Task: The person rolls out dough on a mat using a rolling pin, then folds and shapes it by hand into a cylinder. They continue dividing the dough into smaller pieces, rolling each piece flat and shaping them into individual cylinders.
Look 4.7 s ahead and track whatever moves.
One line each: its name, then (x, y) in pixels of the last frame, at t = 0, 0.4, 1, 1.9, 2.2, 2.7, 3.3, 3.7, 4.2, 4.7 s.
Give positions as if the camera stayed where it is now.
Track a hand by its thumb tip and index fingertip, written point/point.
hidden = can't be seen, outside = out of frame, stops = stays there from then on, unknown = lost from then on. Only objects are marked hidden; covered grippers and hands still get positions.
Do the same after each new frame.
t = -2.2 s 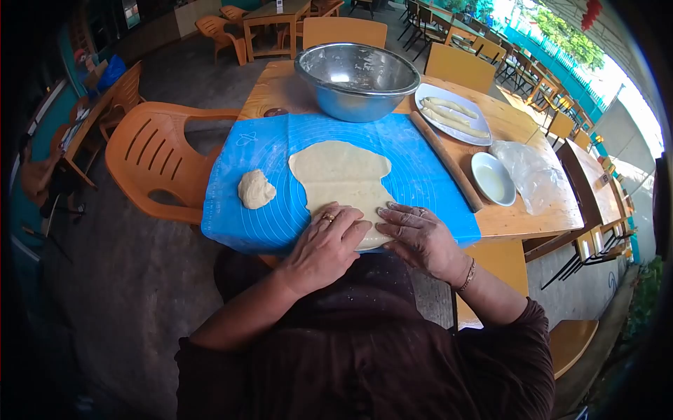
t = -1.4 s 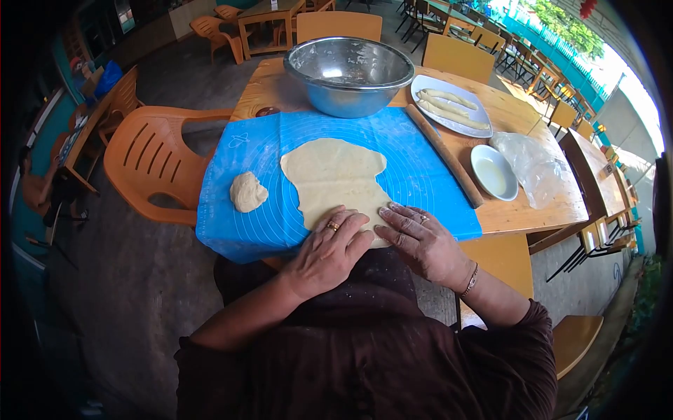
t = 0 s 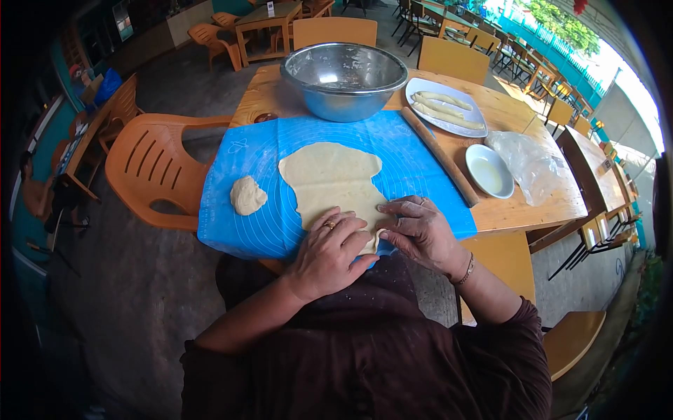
left hand: (370, 256)/(368, 238) (374, 255)/(368, 238) (371, 250)/(368, 246) (365, 249)/(354, 211) (368, 259)/(373, 245) (362, 255)/(361, 254) (360, 245)/(356, 246) (360, 247)/(356, 245) (365, 249)/(368, 246) (360, 250)/(360, 242)
right hand: (384, 238)/(384, 227) (382, 231)/(383, 223) (390, 245)/(389, 233) (378, 251)/(372, 239) (379, 251)/(378, 243) (377, 261)/(375, 245) (385, 253)/(384, 238) (383, 250)/(382, 238) stops

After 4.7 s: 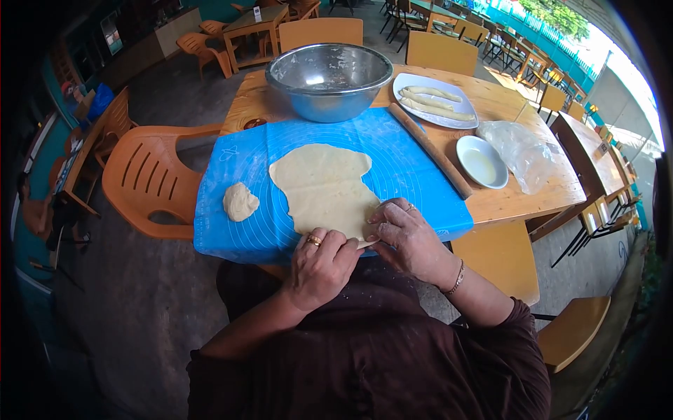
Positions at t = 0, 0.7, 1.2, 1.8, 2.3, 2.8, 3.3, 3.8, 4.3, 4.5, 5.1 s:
left hand: (353, 250)/(352, 242) (351, 247)/(350, 241) (354, 249)/(352, 241) (349, 250)/(343, 243) (345, 248)/(340, 243) (350, 250)/(340, 248) (348, 243)/(341, 243) (346, 243)/(341, 234) (341, 234)/(334, 230) (341, 235)/(334, 233) (356, 247)/(346, 205)
right hand: (377, 245)/(374, 237) (378, 242)/(377, 234) (377, 238)/(378, 231) (377, 241)/(378, 230) (377, 241)/(380, 234) (377, 241)/(377, 231) (376, 238)/(374, 225) (374, 228)/(375, 222) (376, 232)/(370, 217) (373, 239)/(368, 219) (362, 233)/(359, 205)

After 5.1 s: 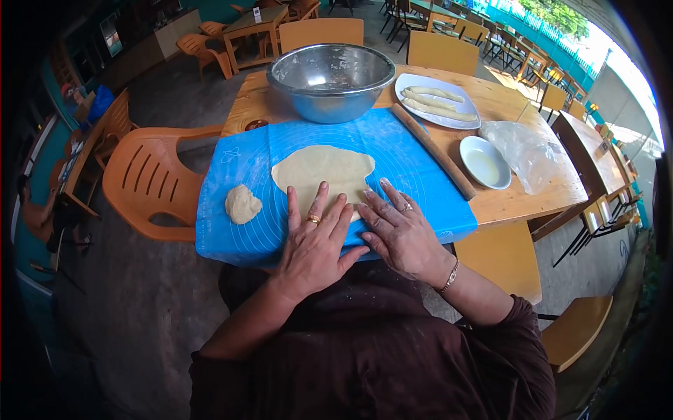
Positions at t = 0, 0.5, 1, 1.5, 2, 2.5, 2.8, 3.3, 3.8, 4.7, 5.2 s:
large piece of dough: (325, 182) (323, 181) (321, 177) (320, 175) (319, 169) (314, 162) (314, 160) (314, 154) (316, 151) (313, 143) (337, 180)
left hand: (361, 249)/(350, 207) (354, 249)/(336, 206) (353, 248)/(332, 206) (350, 245)/(325, 200) (352, 236)/(323, 190) (348, 227)/(314, 175) (343, 206)/(302, 154) (336, 183)/(295, 142) (335, 182)/(300, 144) (301, 152)/(305, 140) (331, 191)/(320, 156)
right hand: (366, 235)/(363, 207) (358, 240)/(355, 207) (352, 231)/(350, 199) (349, 225)/(343, 194) (345, 217)/(340, 187) (341, 201)/(337, 171) (337, 175)/(332, 150) (335, 163)/(326, 143) (338, 163)/(327, 138) (333, 142)/(326, 131) (360, 182)/(354, 153)

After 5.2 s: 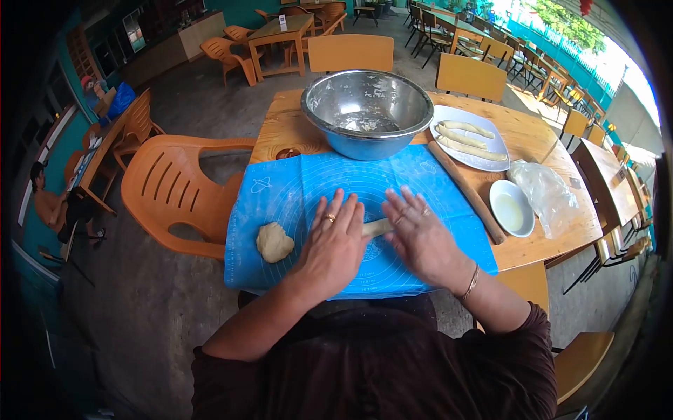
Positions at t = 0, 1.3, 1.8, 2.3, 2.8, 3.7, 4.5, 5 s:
large piece of dough: (373, 228) (368, 224) (360, 221) (370, 231) (370, 227) (369, 207) (362, 225) (361, 228)
left hand: (367, 238)/(358, 202) (383, 259)/(353, 202) (339, 235)/(341, 214) (364, 229)/(351, 196) (383, 243)/(355, 199) (366, 215)/(354, 182) (356, 242)/(344, 198) (352, 250)/(329, 198)
right hand: (396, 231)/(392, 202) (372, 251)/(378, 205) (388, 231)/(377, 210) (387, 234)/(383, 200) (368, 249)/(368, 201) (375, 213)/(369, 184) (383, 236)/(383, 210) (393, 238)/(388, 219)

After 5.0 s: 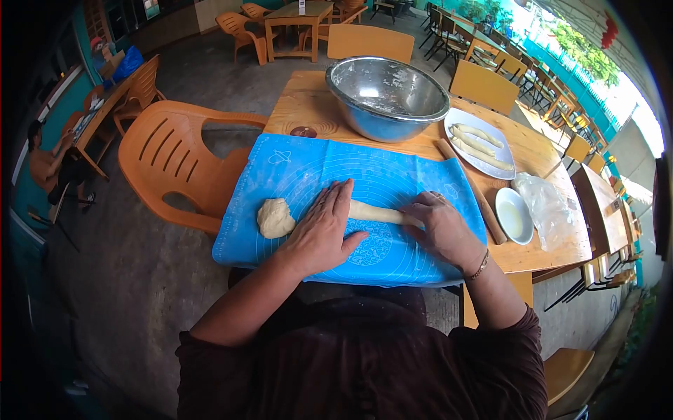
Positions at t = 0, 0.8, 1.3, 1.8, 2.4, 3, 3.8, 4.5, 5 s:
large piece of dough: (374, 213) (383, 221) (385, 226) (380, 233) (389, 215) (394, 240) (375, 242) (368, 238) (369, 240)
left hand: (362, 234)/(346, 179) (321, 210)/(314, 156) (323, 197)/(309, 156) (340, 205)/(318, 161) (349, 209)/(326, 164) (380, 229)/(375, 192) (354, 249)/(364, 221) (296, 190)/(326, 158) (302, 177)/(324, 165)
right hand: (405, 227)/(402, 207) (333, 214)/(354, 167) (329, 221)/(353, 169) (330, 231)/(351, 178) (366, 178)/(375, 153) (360, 261)/(383, 207) (398, 262)/(404, 226) (327, 235)/(336, 184) (332, 229)/(349, 178)

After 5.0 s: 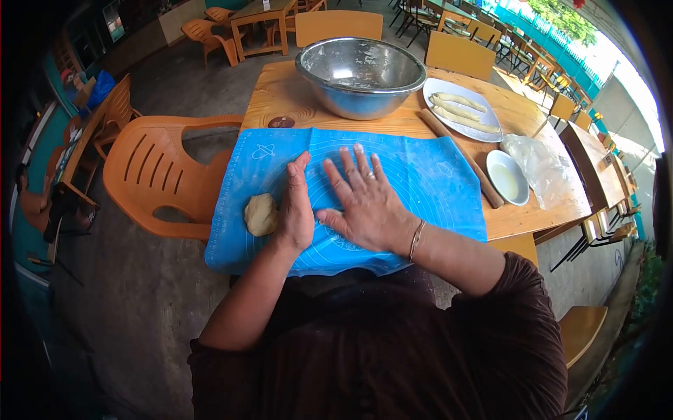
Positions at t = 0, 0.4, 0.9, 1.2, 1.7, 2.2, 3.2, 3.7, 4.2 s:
large piece of dough: (362, 220) (367, 225) (390, 204) (411, 188) (412, 194) (417, 201) (420, 217) (425, 201) (422, 206)
left hand: (283, 166)/(305, 151) (303, 170)/(310, 152) (365, 209)/(374, 187) (379, 195)/(388, 183) (341, 141)/(346, 137) (335, 134)/(335, 136) (337, 144)/(336, 139) (437, 205)/(423, 152) (420, 240)/(404, 182)
right hand: (322, 215)/(332, 160) (323, 224)/(329, 166) (412, 220)/(409, 198) (443, 188)/(436, 180) (351, 164)/(366, 131) (348, 190)/(367, 146) (353, 223)/(365, 168) (413, 182)/(418, 155) (423, 220)/(437, 178)

